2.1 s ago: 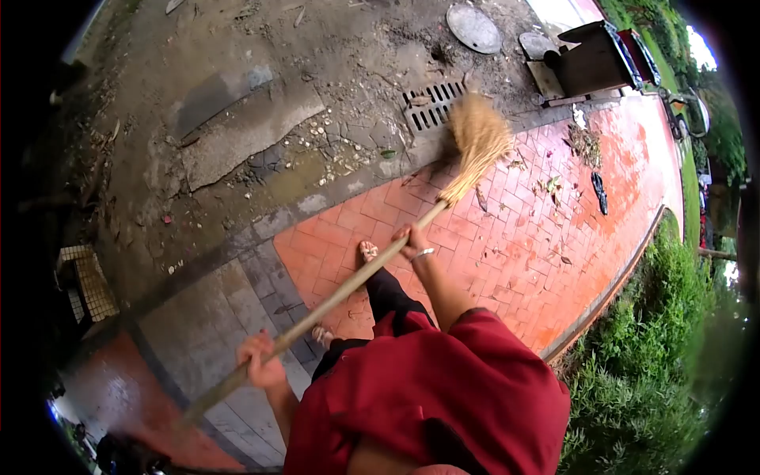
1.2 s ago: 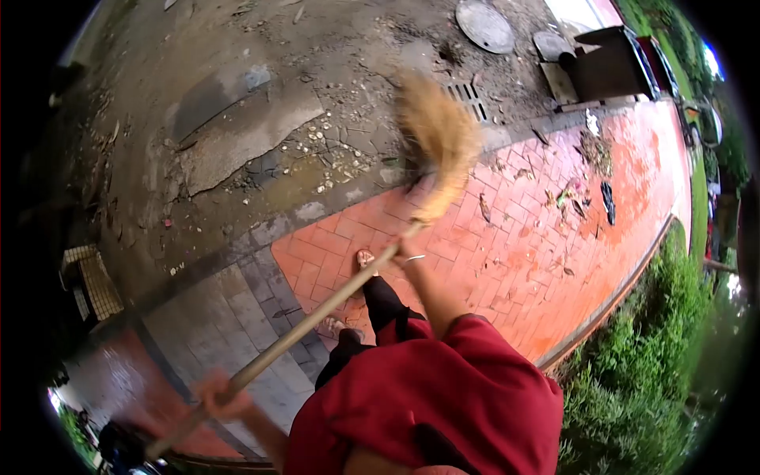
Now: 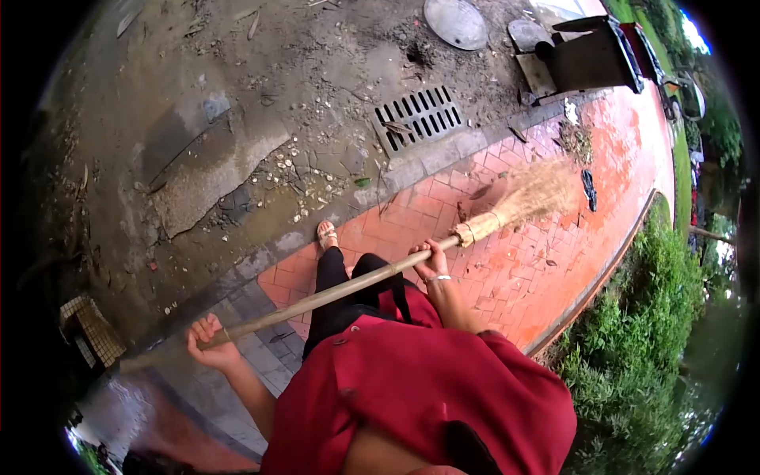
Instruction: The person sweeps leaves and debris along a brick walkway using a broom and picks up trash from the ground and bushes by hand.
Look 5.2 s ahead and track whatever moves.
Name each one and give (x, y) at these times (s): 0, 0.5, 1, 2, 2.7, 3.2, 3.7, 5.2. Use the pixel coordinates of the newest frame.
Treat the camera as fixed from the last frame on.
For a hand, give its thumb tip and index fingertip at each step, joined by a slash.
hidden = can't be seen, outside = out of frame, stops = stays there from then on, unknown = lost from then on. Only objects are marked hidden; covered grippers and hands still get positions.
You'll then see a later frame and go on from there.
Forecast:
long-handled straw broom: (386, 272) (427, 150) (446, 147) (485, 123) (535, 175) (571, 176) (571, 221) (438, 460)
left hand: (193, 335)/(202, 345) (241, 129)/(242, 143) (321, 79)/(319, 88) (375, 58)/(372, 68) (259, 340)/(275, 346) (574, 279)/(559, 286) (540, 459)/(536, 442) outside
right hand: (429, 238)/(428, 243) (446, 146)/(445, 151) (417, 127)/(416, 127) (543, 159)/(542, 164) (521, 156)/(519, 161) (544, 147)/(544, 150) (545, 203)/(544, 206) (414, 429)/(413, 428)

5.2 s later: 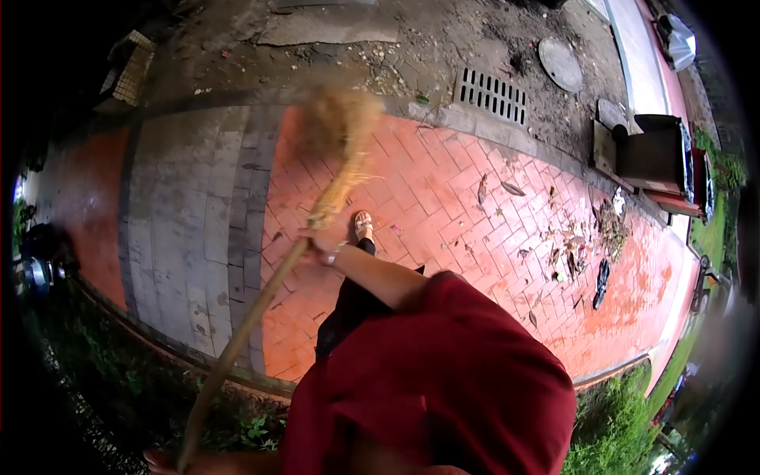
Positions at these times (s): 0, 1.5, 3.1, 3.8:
long-handled straw broom: (283, 271) (274, 449) (212, 454) (297, 392)
left hand: outside outside outside (215, 469)/(210, 468)
right hand: (297, 228)/(297, 233) (280, 403)/(282, 405) (201, 421)/(205, 425) (332, 336)/(332, 336)

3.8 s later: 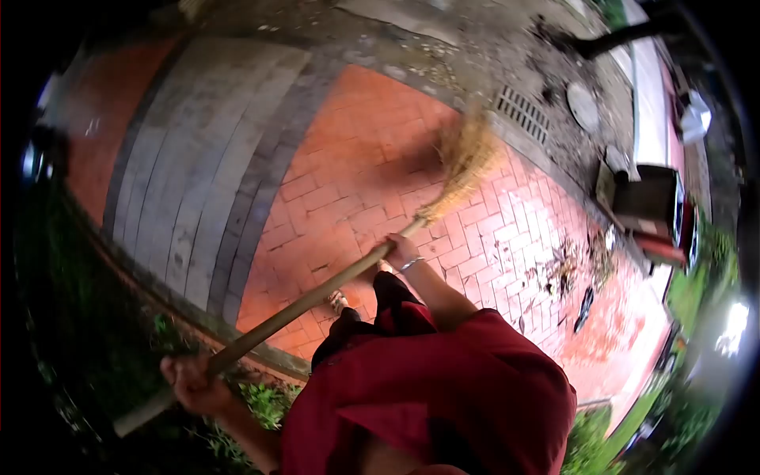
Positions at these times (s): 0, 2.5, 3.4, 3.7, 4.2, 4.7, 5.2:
long-handled straw broom: (362, 264) (626, 111) (621, 116) (648, 120) (658, 97) (667, 66) (669, 65)
left hand: (185, 373)/(176, 367) (604, 4)/(604, 5) (670, 87)/(667, 82) (672, 63)/(668, 58) (662, 22)/(660, 22) (655, 13)/(652, 14) (657, 15)/(654, 16)
right hand: (389, 234)/(389, 235) (616, 129)/(615, 128) (589, 125)/(589, 123) (627, 137)/(626, 135) (642, 116)/(640, 115) (603, 137)/(597, 135) (548, 142)/(543, 140)

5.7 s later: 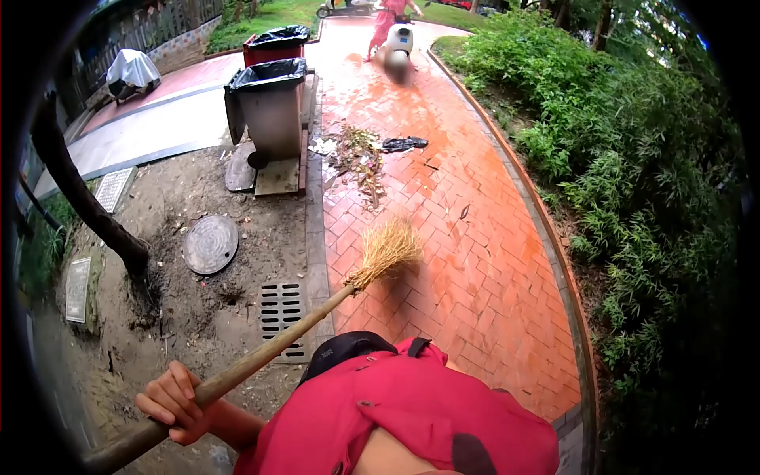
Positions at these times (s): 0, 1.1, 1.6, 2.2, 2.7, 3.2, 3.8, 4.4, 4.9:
long-handled straw broom: (303, 325) (302, 301) (296, 297) (351, 221) (407, 204) (373, 138) (377, 111) (413, 89) (413, 92)
left hand: (179, 438)/(170, 417) (162, 413)/(161, 400) (139, 379)/(147, 372) (148, 223)/(153, 231) (362, 143)/(360, 145) (325, 95)/(322, 100) (313, 86)/(312, 87) (390, 60)/(390, 62) (415, 67)/(417, 71)
right hand: (408, 345)/(411, 351) (394, 313)/(394, 320) (330, 276)/(320, 282) (358, 223)/(355, 226) (446, 244)/(442, 243) (380, 160)/(380, 163) (399, 130)/(398, 132) (420, 110)/(419, 112) (405, 101)/(405, 102)

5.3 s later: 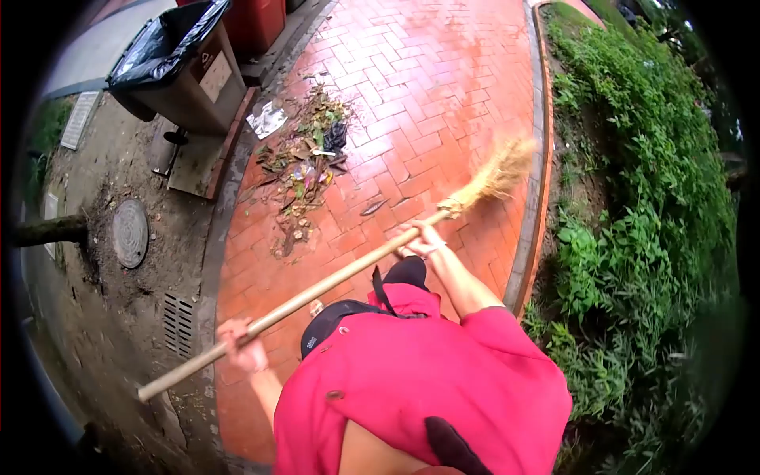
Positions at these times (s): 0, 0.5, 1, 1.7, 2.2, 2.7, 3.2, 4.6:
long-handled straw broom: (374, 256) (445, 186) (389, 231) (416, 347) (415, 438) (456, 306) (519, 333) (414, 132)
pile of leaves and debris: (306, 154) (306, 154) (306, 154) (306, 154) (306, 154) (361, 163) (428, 131) (375, 51)
left hand: (229, 337)/(230, 333) (415, 222)/(416, 234) outside outside outside (539, 452)/(546, 437) (599, 426)/(601, 417) (492, 250)/(504, 246)
right hand: (409, 223)/(400, 227) (446, 169)/(447, 172) (371, 230)/(374, 234) (387, 275)/(391, 283) (394, 430)/(399, 432) (401, 249)/(404, 249) (425, 259)/(424, 260) (374, 110)/(375, 112)

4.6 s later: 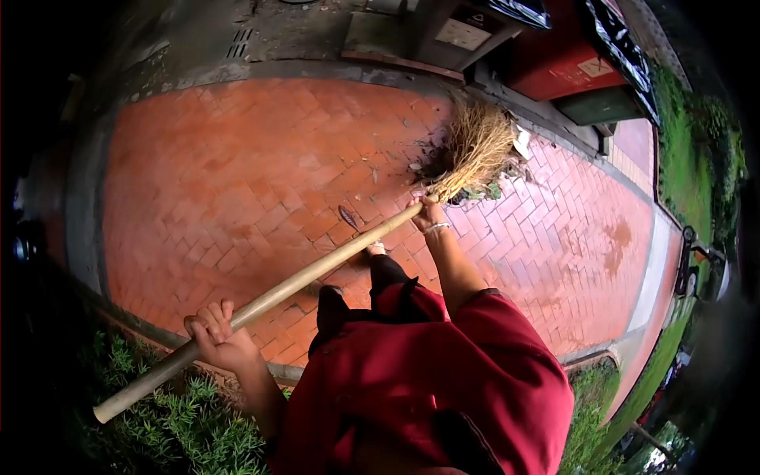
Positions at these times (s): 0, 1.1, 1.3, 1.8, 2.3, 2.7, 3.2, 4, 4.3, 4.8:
long-handled straw broom: (370, 236) (443, 385) (450, 400) (520, 396) (557, 387) (589, 338) (557, 359) (592, 324) (612, 306) (601, 310)
pile of leaves and debris: (481, 178) (518, 263) (541, 273) (598, 300) (406, 183) stops

